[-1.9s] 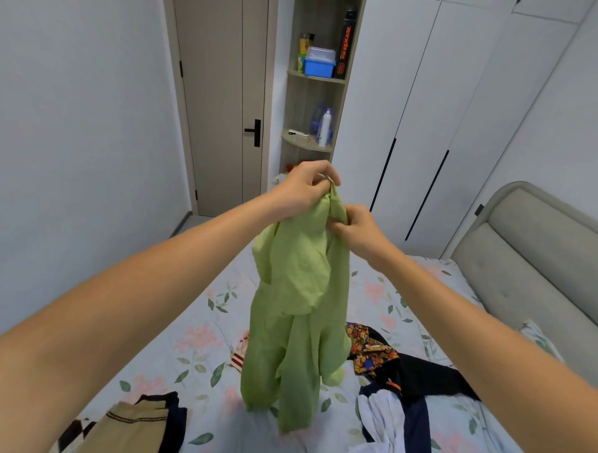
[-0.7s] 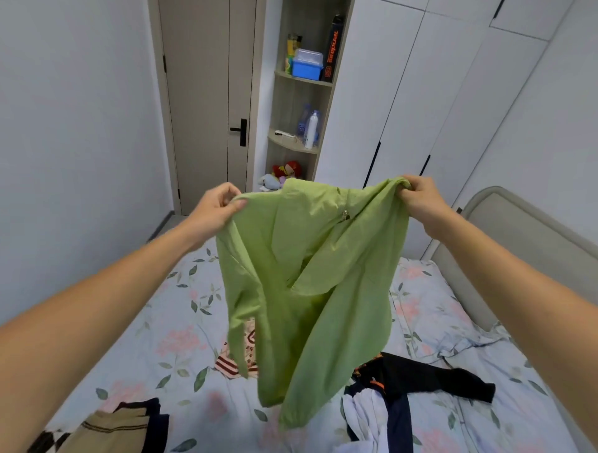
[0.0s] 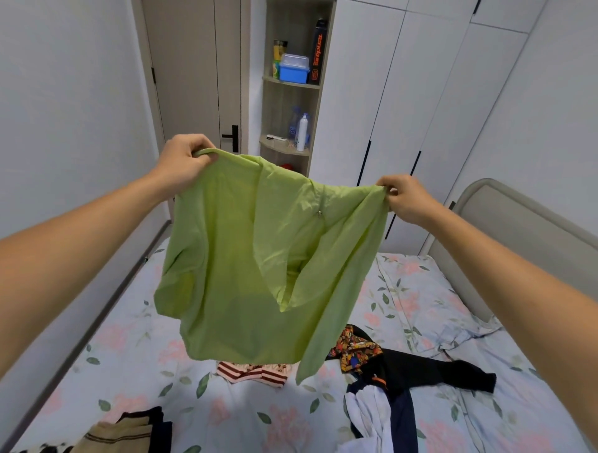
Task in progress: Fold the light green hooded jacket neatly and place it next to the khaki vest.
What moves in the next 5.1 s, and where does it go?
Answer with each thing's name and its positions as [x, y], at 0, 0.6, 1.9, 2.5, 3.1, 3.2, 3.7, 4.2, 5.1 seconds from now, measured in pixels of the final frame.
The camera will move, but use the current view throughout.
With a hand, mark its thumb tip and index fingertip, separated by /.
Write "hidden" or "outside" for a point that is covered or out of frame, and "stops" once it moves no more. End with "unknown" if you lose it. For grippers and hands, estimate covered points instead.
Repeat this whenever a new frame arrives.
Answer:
light green hooded jacket: [266, 262] [278, 302] [286, 277] [270, 261] [300, 339] [310, 361] [303, 419] [280, 445] [278, 412]
left hand: [214, 156]/[217, 158] [270, 179]/[278, 181] [241, 171]/[241, 174] [199, 173]/[198, 173] [214, 233]/[209, 242] [222, 256]/[217, 264] [241, 316]/[237, 319] [250, 383]/[248, 380] [256, 325]/[261, 325]
right hand: [390, 196]/[374, 199] [320, 195]/[312, 199] [349, 185]/[356, 202] [369, 206]/[367, 210] [398, 276]/[396, 283] [407, 296]/[405, 303] [368, 337]/[369, 343] [343, 398]/[339, 397] [296, 341]/[292, 336]

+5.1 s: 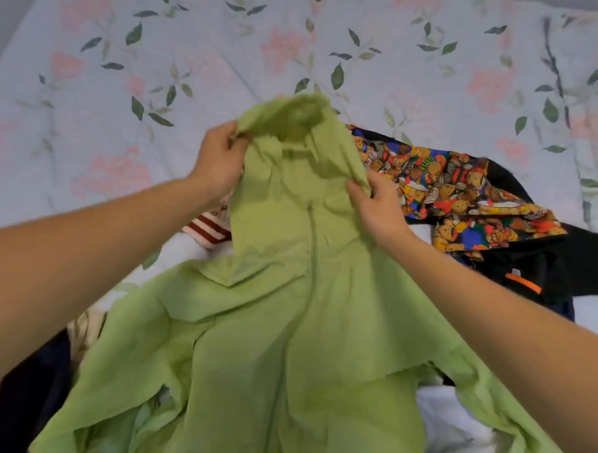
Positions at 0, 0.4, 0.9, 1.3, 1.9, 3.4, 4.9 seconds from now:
light green hooded jacket: [294, 332] [298, 320] [283, 334] [287, 326] [330, 320] [417, 349] [361, 348]
left hand: [246, 136]/[260, 138] [243, 167]/[238, 177] [187, 211]/[188, 219] [295, 212]/[304, 182] [419, 210]/[419, 212] [520, 261]/[506, 262] [433, 249]/[437, 219]
right hand: [350, 185]/[341, 172] [361, 186]/[374, 177] [392, 204]/[398, 211] [389, 255]/[394, 249] [478, 307]/[483, 300] outside [500, 298]/[499, 266]

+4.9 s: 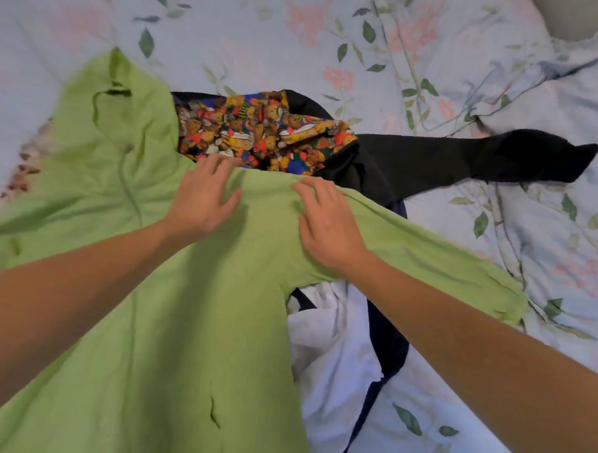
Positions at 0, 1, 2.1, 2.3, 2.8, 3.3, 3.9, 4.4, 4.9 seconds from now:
light green hooded jacket: [178, 308] [141, 268] [127, 312] [115, 317] [139, 318] [117, 322] [105, 334] [49, 366] outside
left hand: [241, 192]/[237, 162] [59, 101]/[59, 115] [46, 181]/[42, 181] [18, 199]/[6, 193] [53, 204]/[48, 191] outside outside outside outside
right hand: [309, 218]/[300, 189] [103, 99]/[171, 103] [149, 159]/[161, 154] [163, 172]/[165, 160] [93, 240]/[80, 201] [91, 259]/[96, 225] [6, 275]/outside outside outside

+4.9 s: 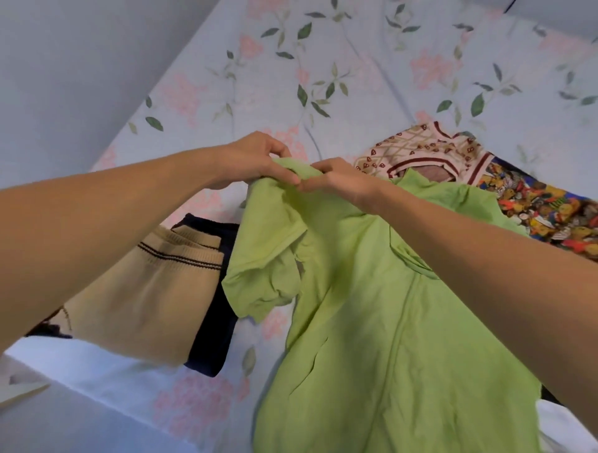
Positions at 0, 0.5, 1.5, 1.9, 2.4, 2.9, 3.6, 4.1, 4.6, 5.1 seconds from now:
light green hooded jacket: [397, 327] [358, 293] [318, 259] [313, 256] [324, 276] [378, 339] [436, 356] [541, 367] [554, 391] [528, 372]
left hand: [299, 184]/[289, 177] [216, 149]/[216, 152] [94, 166]/[92, 161] [94, 148]/[82, 146] [105, 145]/[145, 131] [284, 198]/[286, 192] [456, 295]/[451, 280] outside outside outside
right hand: [298, 191]/[297, 187] [253, 157]/[267, 161] [158, 173]/[164, 165] [125, 179]/[129, 153] [169, 155]/[174, 168] [319, 209]/[309, 190] [535, 306]/[540, 296] outside outside outside

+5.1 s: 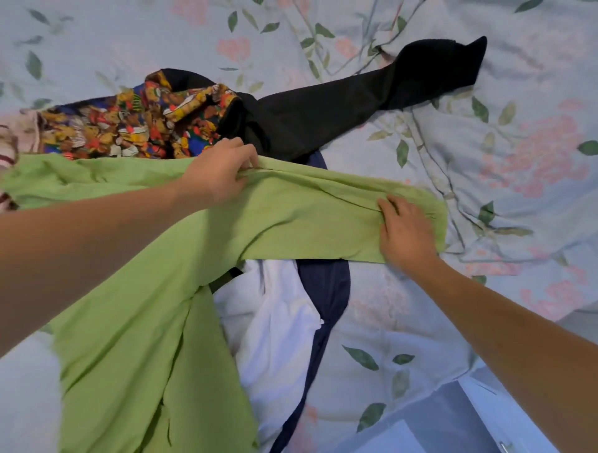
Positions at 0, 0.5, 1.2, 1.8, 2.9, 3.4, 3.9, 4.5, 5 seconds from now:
light green hooded jacket: [178, 285] [153, 294] [161, 275] [151, 285] [72, 390] outside outside [38, 451] [54, 445]
left hand: [240, 179]/[253, 167] [118, 221]/[123, 197] [69, 141]/[77, 130] [117, 284]/[117, 246] outside outside outside outside outside
right hand: [388, 226]/[387, 205] [171, 219]/[157, 190] [189, 156]/[184, 147] [169, 272]/[163, 244] outside outside outside outside outside

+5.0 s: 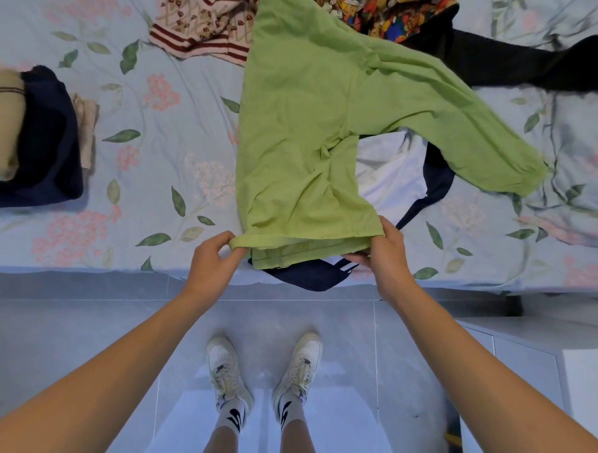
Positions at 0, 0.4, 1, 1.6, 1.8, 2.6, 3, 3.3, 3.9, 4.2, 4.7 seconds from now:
light green hooded jacket: [313, 126] [310, 122] [303, 131] [298, 134] [300, 140] [315, 135] [319, 122] [345, 102] [383, 93] [378, 94] [332, 114]
left hand: [248, 240]/[236, 257] [288, 271]/[263, 243] [219, 266]/[216, 256] [215, 254]/[210, 248] [215, 273]/[214, 269] [285, 241]/[281, 213] [342, 199]/[339, 164] [458, 138]/[459, 106] [556, 166]/[522, 117] [471, 107]/[470, 106] [438, 118]/[424, 96]
right hand: [364, 227]/[355, 222] [324, 212]/[295, 209] [337, 245]/[332, 217] [352, 246]/[347, 219] [357, 265]/[350, 246] [306, 219]/[309, 190] [404, 163]/[413, 138] [504, 152]/[522, 128] [522, 123]/[518, 121] [507, 91]/[513, 78] [439, 117]/[459, 97]

